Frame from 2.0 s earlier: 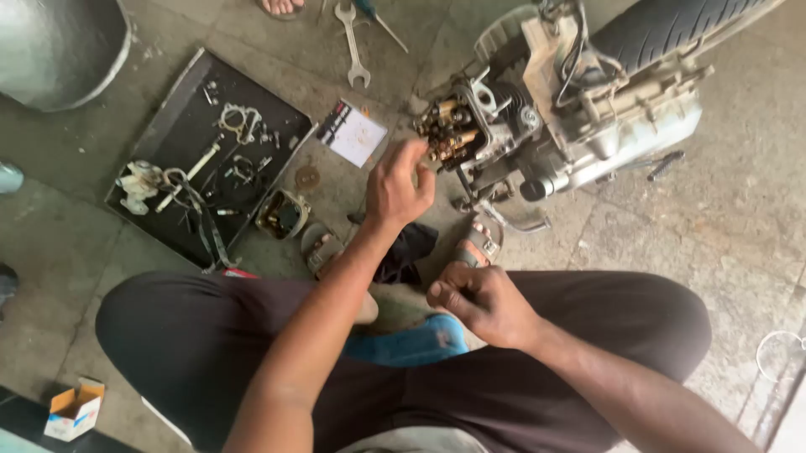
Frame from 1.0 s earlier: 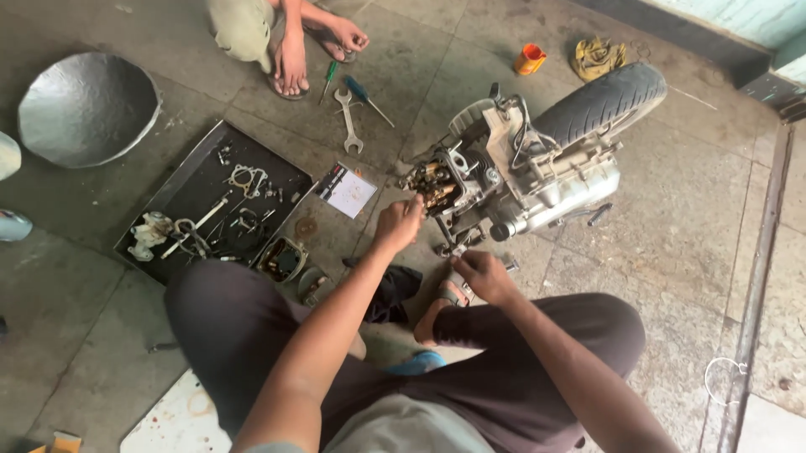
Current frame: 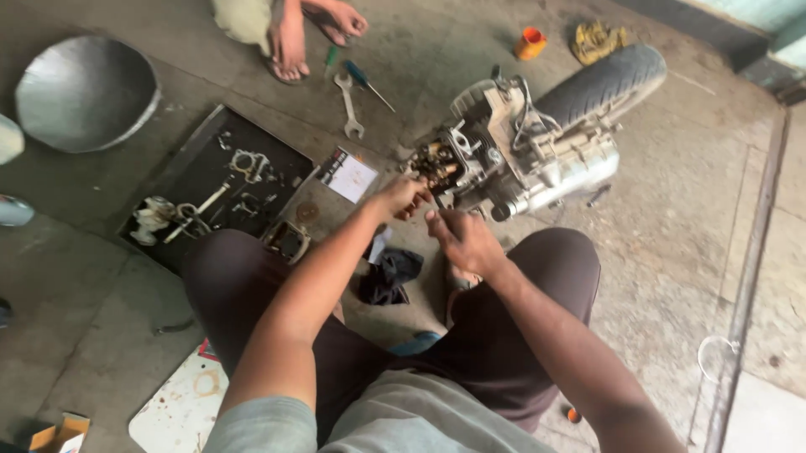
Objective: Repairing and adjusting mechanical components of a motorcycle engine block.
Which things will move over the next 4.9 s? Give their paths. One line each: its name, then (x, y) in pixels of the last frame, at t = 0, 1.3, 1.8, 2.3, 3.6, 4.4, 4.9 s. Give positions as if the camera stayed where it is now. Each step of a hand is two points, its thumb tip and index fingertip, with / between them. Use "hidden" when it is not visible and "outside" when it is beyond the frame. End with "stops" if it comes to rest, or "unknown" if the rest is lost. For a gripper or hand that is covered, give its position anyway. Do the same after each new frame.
left hand: (426, 190)/(428, 198) (443, 200)/(443, 187) (425, 149)/(422, 138) (423, 148)/(425, 135) (415, 144)/(415, 131) (410, 137)/(405, 133) (413, 129)/(410, 140)
right hand: (429, 219)/(433, 233) (495, 160)/(436, 164) (539, 137)/(530, 130) (538, 136)/(528, 129) (541, 138)/(531, 130) (541, 139)/(529, 134) (538, 140)/(525, 133)

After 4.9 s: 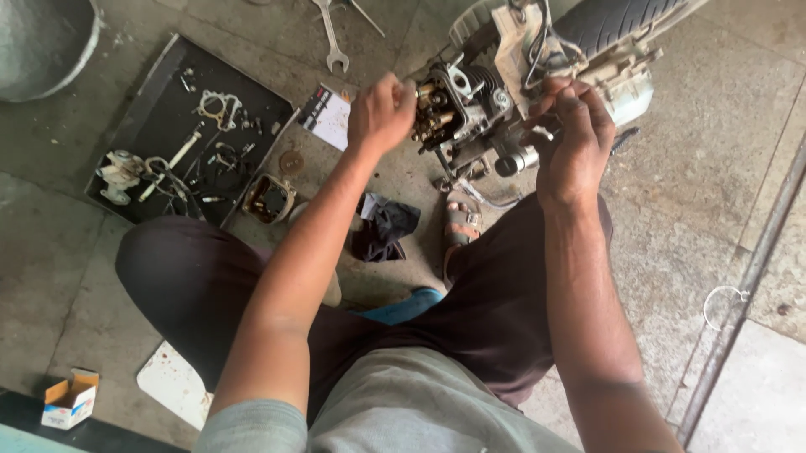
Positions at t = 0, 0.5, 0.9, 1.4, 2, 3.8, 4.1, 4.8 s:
black cloth rag: (384, 229) (384, 229) (384, 229) (384, 229) (384, 229) (390, 233) (347, 197) (277, 222)
long steel bolt: hidden hidden hidden hidden hidden hidden (276, 189) (318, 214)
left hand: (406, 77)/(404, 90) (417, 88)/(413, 92) (412, 98)/(405, 104) (408, 92)/(402, 109) (417, 89)/(412, 115) unknown
right hand: (569, 94)/(551, 84) (567, 92)/(550, 84) (574, 92)/(553, 87) (576, 93)/(554, 87) (567, 90)/(552, 85) (430, 238)/(428, 233) (408, 180)/(398, 192) (339, 220)/(339, 218)

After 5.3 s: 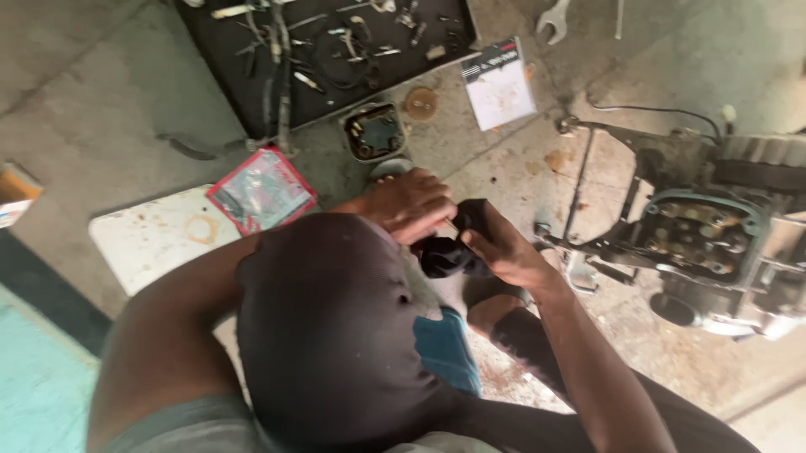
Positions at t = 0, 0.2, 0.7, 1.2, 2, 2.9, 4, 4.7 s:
black cloth rag: (453, 245) (446, 234) (481, 255) (475, 232) (475, 232) (560, 315) outside outside
long steel bolt: (451, 226) (416, 195) (318, 106) (308, 179) (373, 174) (515, 271) outside outside
left hand: (443, 224)/(444, 213) (451, 226)/(448, 218) (313, 128)/(304, 115) (298, 162)/(300, 151) (383, 179)/(385, 157) (519, 260)/(527, 242) outside outside
right hand: (461, 233)/(457, 210) (454, 213)/(448, 197) (486, 232)/(493, 224) (403, 76)/(403, 71) (401, 161)/(397, 165) (621, 297)/(606, 292) outside outside/(538, 434)

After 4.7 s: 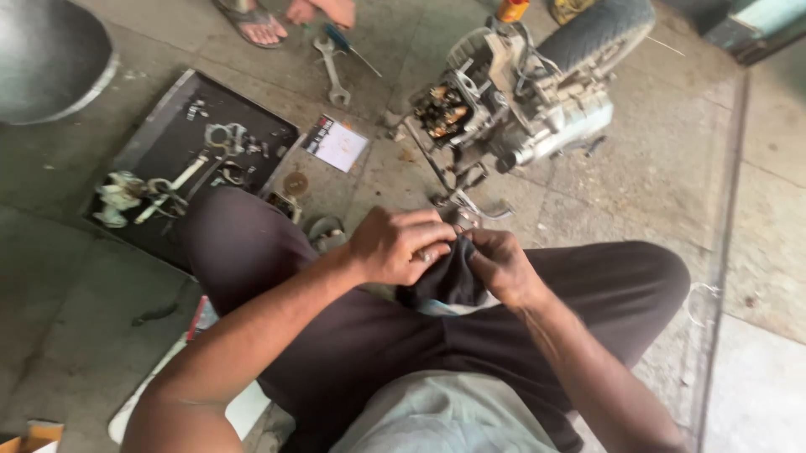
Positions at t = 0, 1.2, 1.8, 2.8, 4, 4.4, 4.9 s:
black cloth rag: (448, 277) (388, 253) stops
long steel bolt: (424, 255) (374, 180) (382, 144) (398, 154) hidden (395, 173) (405, 158)
long steel bolt: (458, 233) (415, 174) (428, 139) (434, 138) stops
left hand: (443, 249)/(448, 235) (397, 161)/(386, 163) (407, 137)/(407, 132) (424, 141)/(420, 133) (413, 157)/(421, 158) (387, 167)/(380, 167) (399, 162)/(396, 151)
right hand: (463, 250)/(452, 252) (432, 231)/(424, 214) (454, 148)/(440, 146) (444, 166)/(434, 162) (417, 177)/(404, 180) (404, 175)/(402, 176) (421, 156)/(427, 154)

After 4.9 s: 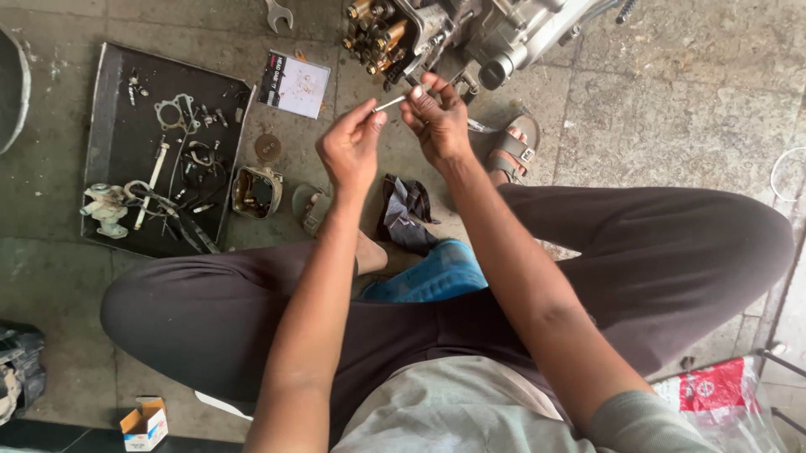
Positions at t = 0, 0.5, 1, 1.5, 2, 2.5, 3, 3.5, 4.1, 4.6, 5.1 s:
long steel bolt: (390, 103) (396, 104) (408, 89) (414, 71) hidden hidden hidden hidden hidden hidden hidden
brass cap nut: (359, 8) (359, 8) (359, 8) (359, 8) (359, 8) (359, 8) (359, 8) (359, 8) (359, 8) (359, 8) (334, 25)
left hand: (382, 115)/(375, 100) (393, 118)/(383, 104) (395, 105)/(391, 91) (420, 87)/(415, 77) (396, 126)/(394, 109) (357, 148)/(355, 141) (345, 125)/(342, 111) (359, 123)/(352, 105) (340, 114)/(334, 97) (328, 111)/(320, 94) (310, 22)/(313, 50)
right hand: (411, 93)/(420, 82) (418, 87)/(418, 85) (421, 88)/(423, 87) (435, 108)/(428, 109) (440, 86)/(435, 96) (425, 90)/(418, 97) (427, 93)/(418, 100) (420, 93)/(420, 97) (452, 59)/(455, 47) (410, 58)/(415, 50) (413, 65)/(410, 54)

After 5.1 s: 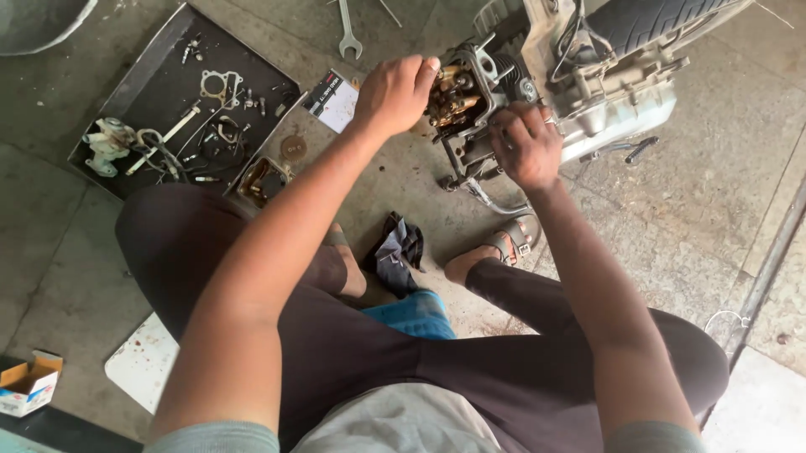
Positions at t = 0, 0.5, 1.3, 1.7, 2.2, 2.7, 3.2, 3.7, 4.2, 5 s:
left hand: (436, 60)/(421, 81) (440, 69)/(422, 88) (460, 103)/(448, 101) (458, 108)/(454, 94) (385, 181)/(374, 148) (238, 390)/(268, 364) (277, 386)/(298, 374) (330, 311)/(329, 288) (359, 295)/(365, 270) (326, 350)/(343, 321)
right hand: (494, 128)/(500, 119) (495, 130)/(500, 120) (497, 128)/(508, 117) (500, 127)/(509, 122) (581, 187)/(589, 171) outside (504, 396)/(499, 372) (350, 249)/(364, 241) (384, 184)/(393, 186) (346, 240)/(343, 224)

